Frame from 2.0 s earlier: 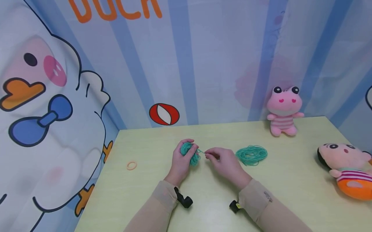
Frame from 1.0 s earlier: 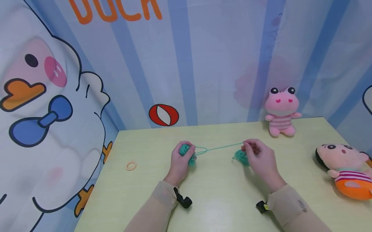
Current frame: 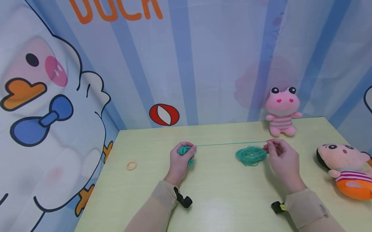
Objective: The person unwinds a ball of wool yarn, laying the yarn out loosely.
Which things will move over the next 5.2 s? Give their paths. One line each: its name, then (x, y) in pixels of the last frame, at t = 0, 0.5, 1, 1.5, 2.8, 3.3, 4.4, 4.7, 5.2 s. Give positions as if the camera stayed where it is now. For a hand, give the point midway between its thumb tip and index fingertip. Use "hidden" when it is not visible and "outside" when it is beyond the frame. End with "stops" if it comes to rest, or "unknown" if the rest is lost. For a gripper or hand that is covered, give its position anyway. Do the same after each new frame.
loose coil of green yarn: (251, 155) (251, 155) (251, 155) (250, 155) (241, 144) stops
left hand: (193, 143) (188, 142) (183, 138) (186, 139) (186, 138) (188, 138) (193, 141) (191, 142) (188, 141)
right hand: (260, 140) (266, 140) (263, 145) (249, 151) (237, 144) (203, 150) (225, 140) (238, 141) (251, 146)

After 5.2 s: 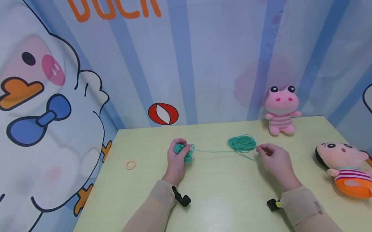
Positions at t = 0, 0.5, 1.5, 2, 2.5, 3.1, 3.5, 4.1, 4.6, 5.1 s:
right hand: (251, 146) (250, 151) (202, 151) (218, 143) (236, 142) (253, 144) (251, 151) (217, 147) (197, 151) (213, 145)

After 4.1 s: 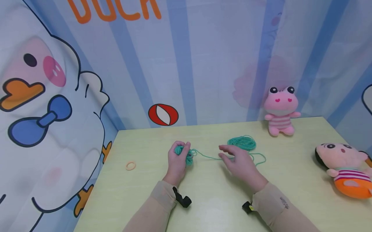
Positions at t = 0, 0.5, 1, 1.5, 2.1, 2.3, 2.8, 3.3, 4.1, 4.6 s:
right hand: (217, 147) (197, 151) (213, 146) (230, 143) (249, 142) (253, 143) (251, 151) (215, 149) (207, 153) (230, 149)

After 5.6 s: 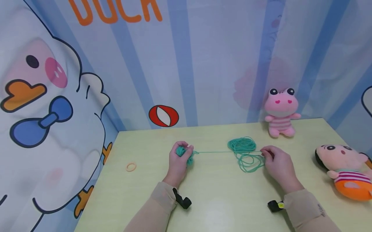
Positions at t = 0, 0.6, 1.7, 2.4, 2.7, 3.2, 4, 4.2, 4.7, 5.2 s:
right hand: (256, 148) (253, 154) (206, 154) (222, 145) (232, 144) (247, 144) (253, 155) (244, 150) (206, 153) (205, 155)

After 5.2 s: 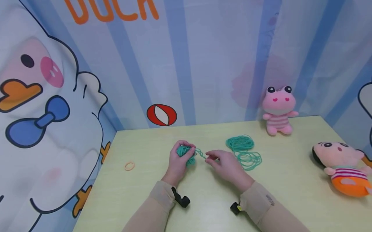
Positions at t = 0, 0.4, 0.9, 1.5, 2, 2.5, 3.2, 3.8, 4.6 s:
right hand: (204, 154) (201, 157) (204, 154) (230, 146) (250, 144) (249, 146) (196, 153) (213, 145) (242, 143)

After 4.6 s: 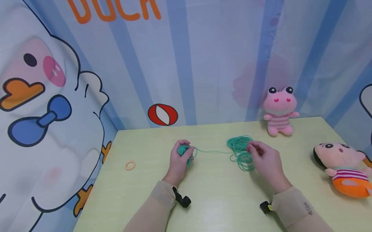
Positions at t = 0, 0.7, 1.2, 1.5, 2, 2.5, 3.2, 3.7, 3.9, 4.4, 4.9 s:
right hand: (243, 143) (255, 150) (235, 147) (210, 150) (201, 152) (213, 145) (239, 142) (251, 144) (253, 147) (243, 146) (202, 149)

